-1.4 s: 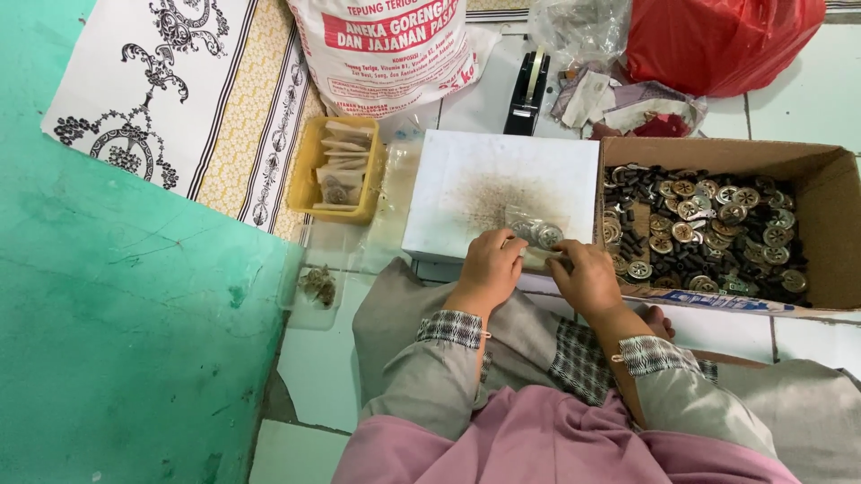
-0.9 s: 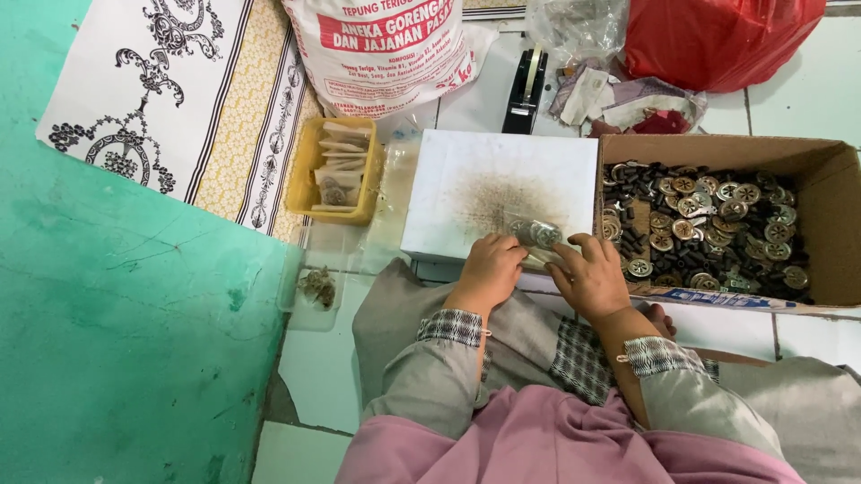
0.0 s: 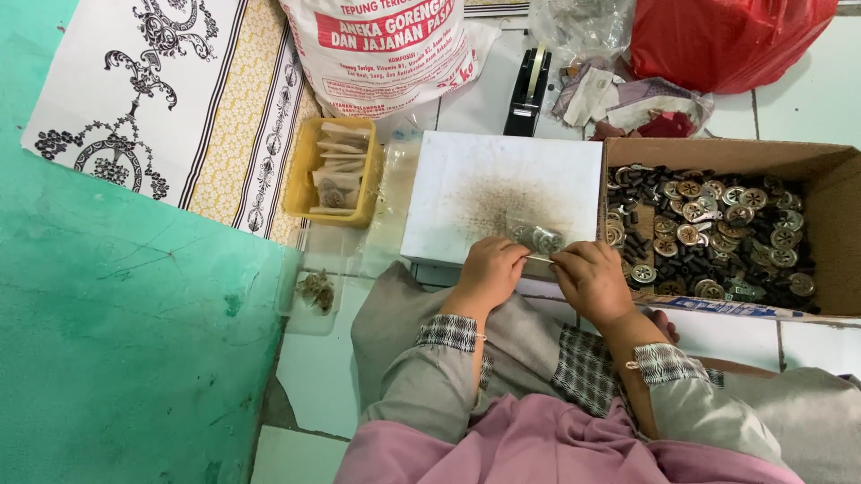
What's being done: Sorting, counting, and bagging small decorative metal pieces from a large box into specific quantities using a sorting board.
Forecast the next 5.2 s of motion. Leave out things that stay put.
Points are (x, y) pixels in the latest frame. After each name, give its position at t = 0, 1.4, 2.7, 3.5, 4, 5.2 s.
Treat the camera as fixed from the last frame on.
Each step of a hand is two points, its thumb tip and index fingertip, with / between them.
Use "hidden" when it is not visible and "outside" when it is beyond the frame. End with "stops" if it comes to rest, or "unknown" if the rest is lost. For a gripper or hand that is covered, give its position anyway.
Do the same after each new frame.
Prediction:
small clear plastic bag of metal pieces: (534, 239) (540, 227) (537, 221) (540, 228) stops
left hand: (526, 254)/(528, 249) (544, 280)/(545, 241) (540, 268)/(547, 237) (537, 275)/(538, 250) (537, 278)/(544, 245) (539, 284)/(541, 244)
right hand: (555, 265)/(551, 259) (559, 245)/(568, 228) (557, 288)/(563, 244) (537, 296)/(541, 249) (540, 290)/(556, 240) (539, 291)/(552, 242)

